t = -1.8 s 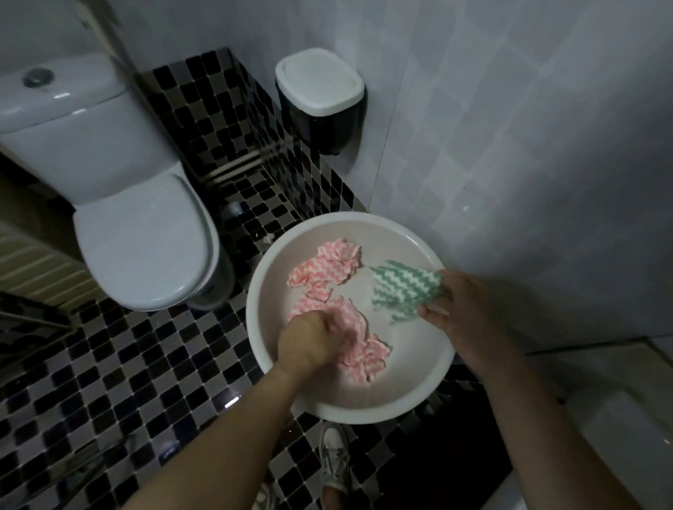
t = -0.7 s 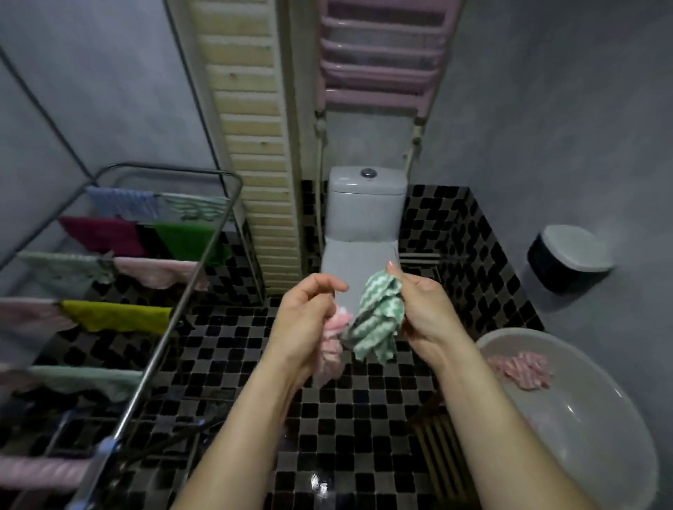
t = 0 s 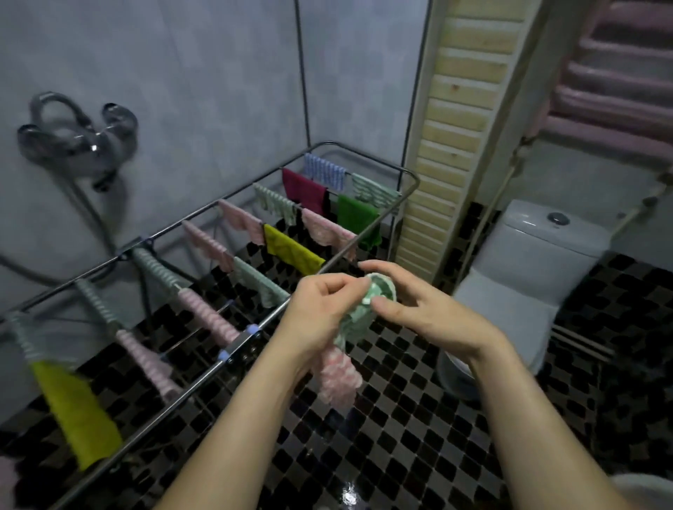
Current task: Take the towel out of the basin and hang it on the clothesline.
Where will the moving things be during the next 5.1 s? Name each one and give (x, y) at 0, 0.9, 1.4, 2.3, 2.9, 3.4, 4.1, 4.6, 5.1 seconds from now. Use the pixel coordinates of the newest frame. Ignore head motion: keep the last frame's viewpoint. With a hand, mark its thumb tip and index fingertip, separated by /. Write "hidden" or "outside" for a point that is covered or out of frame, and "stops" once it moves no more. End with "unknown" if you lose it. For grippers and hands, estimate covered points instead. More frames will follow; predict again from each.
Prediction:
green and white zigzag towel: (363, 308) outside outside outside outside outside outside outside outside
pink and white zigzag towel: (338, 376) outside outside outside outside outside outside outside outside
left hand: (368, 280)/(378, 296) outside outside outside outside outside outside outside outside
right hand: (367, 295)/(353, 272) outside outside outside outside outside outside outside outside

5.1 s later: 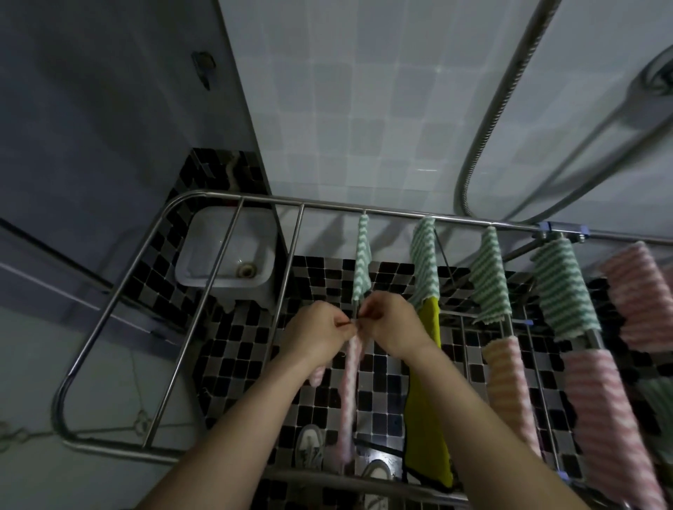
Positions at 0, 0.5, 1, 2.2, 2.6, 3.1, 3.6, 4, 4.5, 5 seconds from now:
pink and white zigzag towel: (318, 374) (303, 361) (305, 382) (265, 378) (245, 369) (252, 370) (258, 362) (256, 367) (255, 364) (266, 349)
left hand: (361, 320)/(356, 335) (308, 328)/(321, 287) (232, 336)/(253, 323) (220, 338)/(223, 321) (272, 405)/(255, 336) (259, 437)/(260, 360) (256, 424)/(250, 378) (268, 434)/(261, 366) (260, 448)/(264, 346) (296, 386)/(306, 370)
right hand: (362, 324)/(361, 320) (300, 367)/(294, 330) (337, 366)/(339, 364) (309, 346)/(305, 336) (266, 336)/(276, 355) (277, 329)/(273, 346) (293, 321)/(291, 329) (266, 351)/(275, 354) (248, 408)/(263, 370) (365, 413)/(362, 394)

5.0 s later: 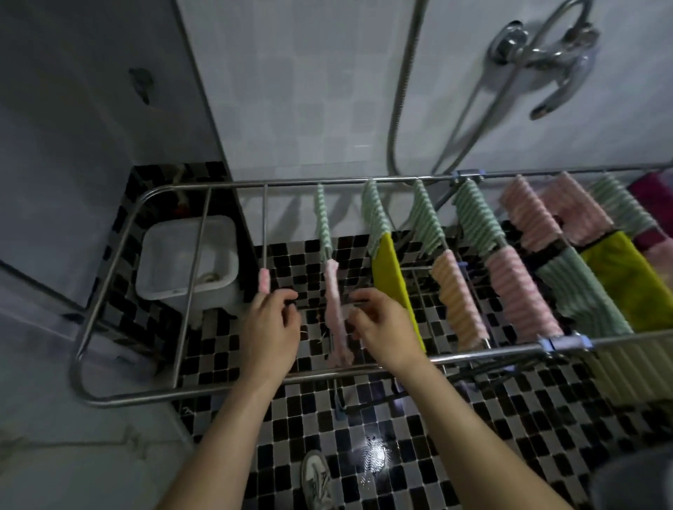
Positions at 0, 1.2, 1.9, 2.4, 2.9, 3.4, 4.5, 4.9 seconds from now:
left hand: (294, 305)/(299, 294) outside outside outside outside unknown
right hand: (352, 308)/(347, 297) outside outside outside outside unknown

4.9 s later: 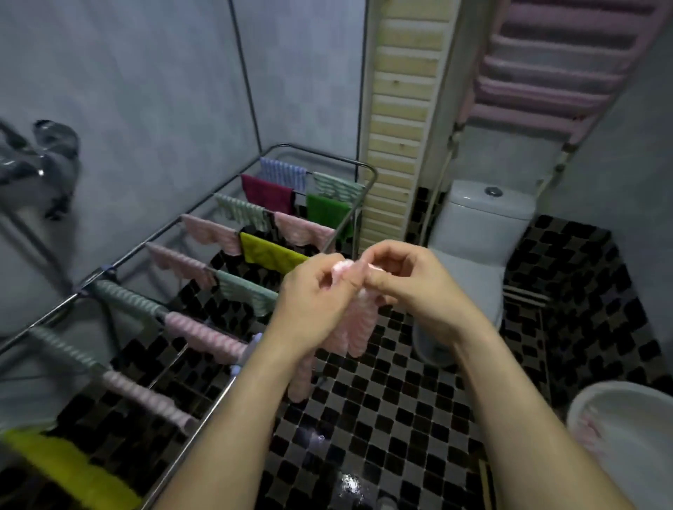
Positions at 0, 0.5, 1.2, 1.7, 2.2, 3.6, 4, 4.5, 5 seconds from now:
pink and white zigzag towel: (355, 313) (227, 310) outside outside outside outside stops
pink and white zigzag towel: (302, 376) (148, 400) outside outside outside outside outside outside outside
left hand: (366, 259)/(361, 284) (146, 267)/(155, 301) outside outside outside outside outside unknown
right hand: (352, 273)/(356, 269) (252, 288)/(248, 285) outside outside outside outside outside outside outside

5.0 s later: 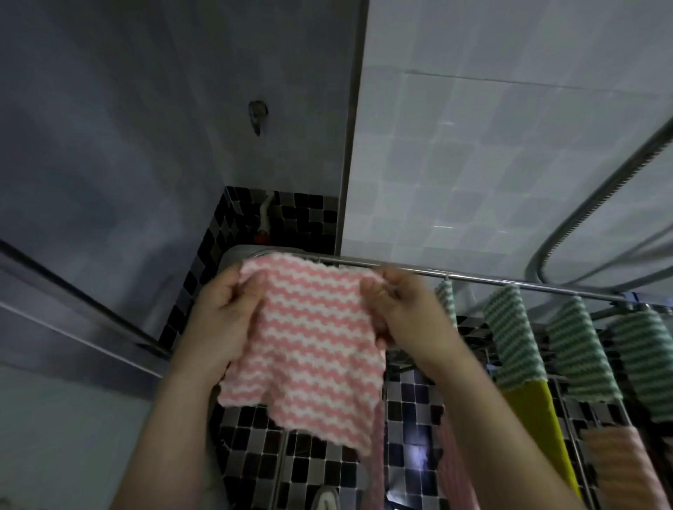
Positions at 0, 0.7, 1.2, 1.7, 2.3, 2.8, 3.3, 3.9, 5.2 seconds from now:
pink and white zigzag towel: (308, 347) (300, 315) (302, 309) (316, 295) (307, 313) stops
left hand: (266, 271)/(280, 266) (283, 269)/(284, 275) (276, 271)/(282, 283) (314, 325)/(315, 293) (370, 378)/(362, 340) (399, 428)/(381, 387) outside outside unknown
right hand: (363, 283)/(358, 298) (342, 281)/(350, 266) (313, 310)/(307, 302) (319, 321)/(304, 315) (382, 369)/(371, 344) (463, 435)/(443, 401) outside unknown

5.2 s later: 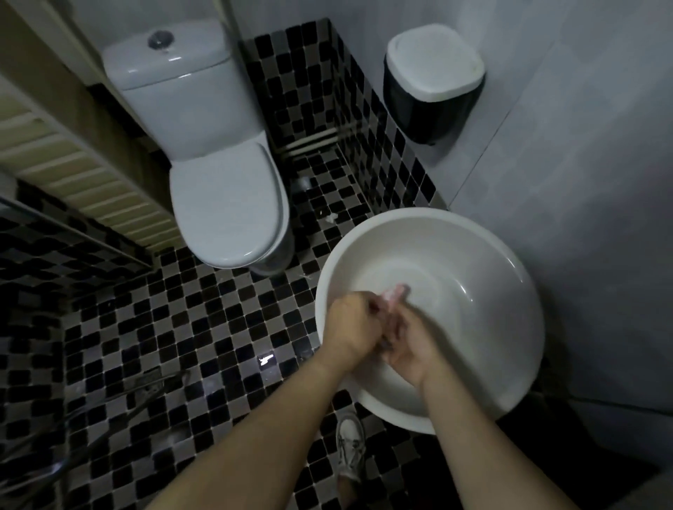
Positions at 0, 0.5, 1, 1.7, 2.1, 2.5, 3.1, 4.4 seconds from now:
pink and white zigzag towel: (393, 302) (332, 320) outside hidden hidden hidden hidden hidden
left hand: (382, 307)/(386, 308) (319, 297)/(329, 315) (170, 403)/(191, 383) unknown
right hand: (385, 299)/(372, 303) (369, 259)/(377, 292) (136, 329)/(172, 384) unknown

